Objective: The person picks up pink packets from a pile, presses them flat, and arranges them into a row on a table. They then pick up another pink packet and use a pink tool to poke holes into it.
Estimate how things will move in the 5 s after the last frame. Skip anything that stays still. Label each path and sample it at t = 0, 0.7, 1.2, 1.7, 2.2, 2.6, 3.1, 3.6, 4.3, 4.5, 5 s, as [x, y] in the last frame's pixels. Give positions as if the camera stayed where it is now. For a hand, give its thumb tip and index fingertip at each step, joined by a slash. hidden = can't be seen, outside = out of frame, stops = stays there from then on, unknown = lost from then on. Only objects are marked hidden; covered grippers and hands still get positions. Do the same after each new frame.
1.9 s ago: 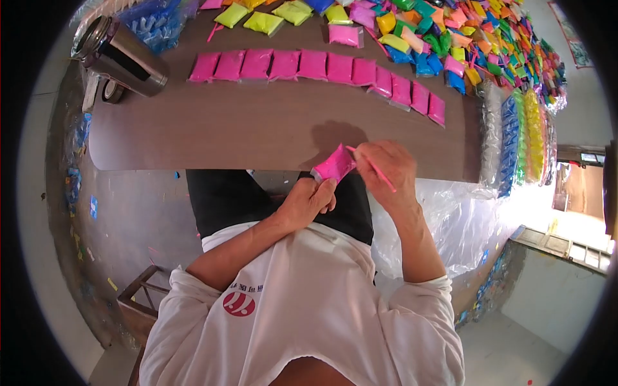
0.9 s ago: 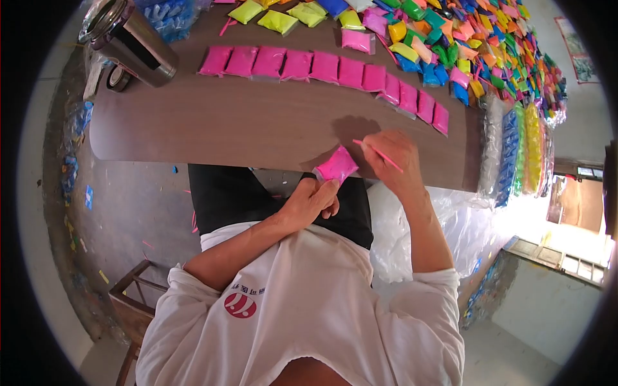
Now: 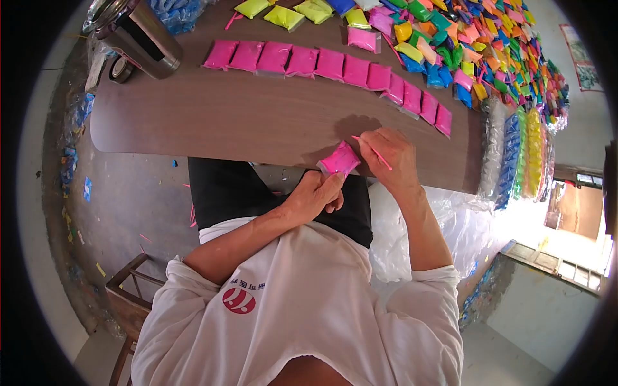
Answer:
pink clay packet: [340, 160] [339, 162] [340, 164] [344, 168] [354, 172] [345, 170] [344, 163] [343, 161] [347, 160] [347, 160] [344, 165]
thin pink plastic tool: [375, 152] [380, 151] [398, 165] [378, 176] [394, 177] [383, 177] [399, 175] [378, 180] [377, 182] [374, 192] [372, 173]
left hand: [340, 174]/[330, 206] [335, 177]/[328, 208] [337, 178]/[327, 209] [344, 182]/[330, 207] [345, 194]/[332, 214] [348, 180]/[338, 209] [348, 172]/[333, 198] [347, 170]/[339, 197] [349, 170]/[340, 195] [349, 170]/[333, 198] [349, 177]/[339, 202]
right hand: [365, 142]/[367, 142] [370, 141]/[374, 147] [384, 154]/[380, 147] [357, 157]/[361, 157] [371, 170]/[371, 160] [364, 170]/[358, 157] [387, 158]/[381, 150] [363, 170]/[369, 163] [367, 169]/[372, 170] [367, 174]/[370, 175] [363, 161]/[367, 159]

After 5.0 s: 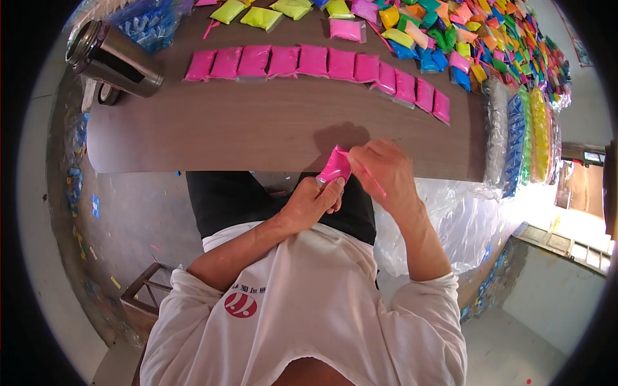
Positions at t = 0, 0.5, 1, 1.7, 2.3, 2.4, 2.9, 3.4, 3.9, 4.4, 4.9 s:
pink clay packet: [336, 165] [336, 167] [332, 167] [333, 164] [333, 164] [332, 164] [330, 166] [327, 167] [326, 167] stops
thin pink plastic tool: [366, 171] [370, 151] [359, 167] [359, 158] [363, 154] [378, 152] [371, 192] [361, 200] [368, 187] [365, 180] [372, 182]
left hand: [342, 178]/[335, 203] [337, 178]/[331, 203] [336, 177]/[332, 204] [339, 177]/[332, 202] [337, 178]/[330, 204] [334, 176]/[323, 204] [328, 175]/[308, 206] [322, 175]/[307, 206] [319, 171]/[304, 205] [320, 172]/[303, 204] [316, 167]/[300, 200]
right hand: [356, 159]/[359, 157] [356, 144]/[364, 144] [349, 156]/[357, 156] [353, 150]/[360, 151] [354, 145]/[362, 150] [361, 143]/[367, 147] [360, 176]/[362, 178] [353, 180]/[355, 184] [358, 171]/[361, 172] [358, 163]/[361, 164] [354, 166]/[358, 162]

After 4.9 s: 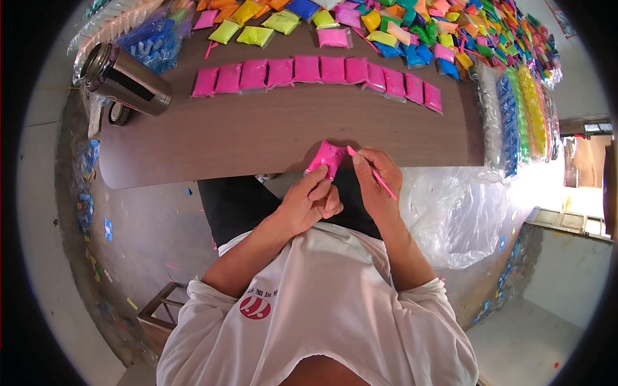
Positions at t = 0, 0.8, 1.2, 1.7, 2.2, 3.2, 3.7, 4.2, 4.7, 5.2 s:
pink clay packet: [326, 159] [323, 161] [340, 153] [339, 155] [336, 150] [348, 146] stops
thin pink plastic tool: [373, 173] [358, 170] [381, 155] [377, 153] [374, 148] [371, 176] [369, 175] [366, 177] [371, 171] [385, 169]
left hand: [319, 164]/[308, 197] [309, 164]/[302, 202] [282, 163]/[284, 201] [329, 172]/[313, 170] [334, 177]/[318, 169] [332, 168]/[329, 165] [332, 169]/[330, 163] [333, 168]/[330, 163] stops
right hand: [354, 159]/[358, 155] [338, 163]/[337, 158] [361, 146]/[360, 145] [356, 147]/[354, 147] [351, 143]/[350, 144] [359, 163]/[361, 156] [354, 163]/[356, 158] [352, 163]/[354, 158] [363, 152]/[364, 147] [372, 150]/[375, 148]

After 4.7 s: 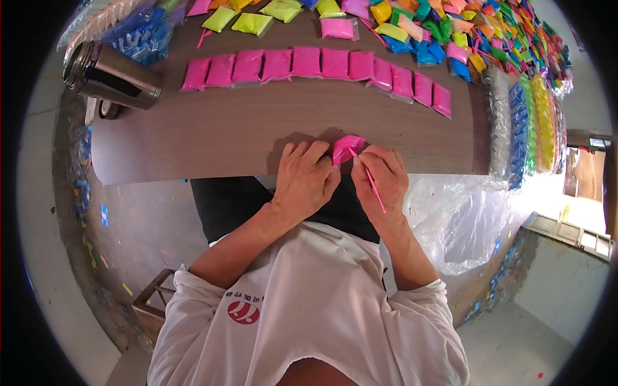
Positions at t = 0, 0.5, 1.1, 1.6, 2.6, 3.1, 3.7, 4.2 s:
thin pink plastic tool: [370, 179] [385, 178] [381, 171] [370, 184] [374, 183] [387, 165] [380, 172] [389, 162]
left hand: [330, 169]/[326, 166] [331, 169]/[329, 164] [336, 170]/[332, 171] [339, 170]/[334, 171] stops
right hand: [362, 158]/[364, 154] [373, 157]/[376, 155] [372, 155]/[375, 151] [362, 165]/[365, 164] [365, 164]/[367, 156] [378, 155]/[380, 152] [370, 158]/[373, 153] [379, 147]/[383, 147]

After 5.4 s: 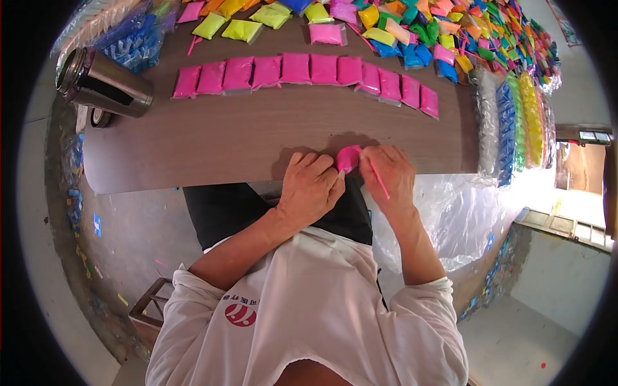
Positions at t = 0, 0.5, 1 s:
thin pink plastic tool: [375, 171] [380, 185] [384, 172]

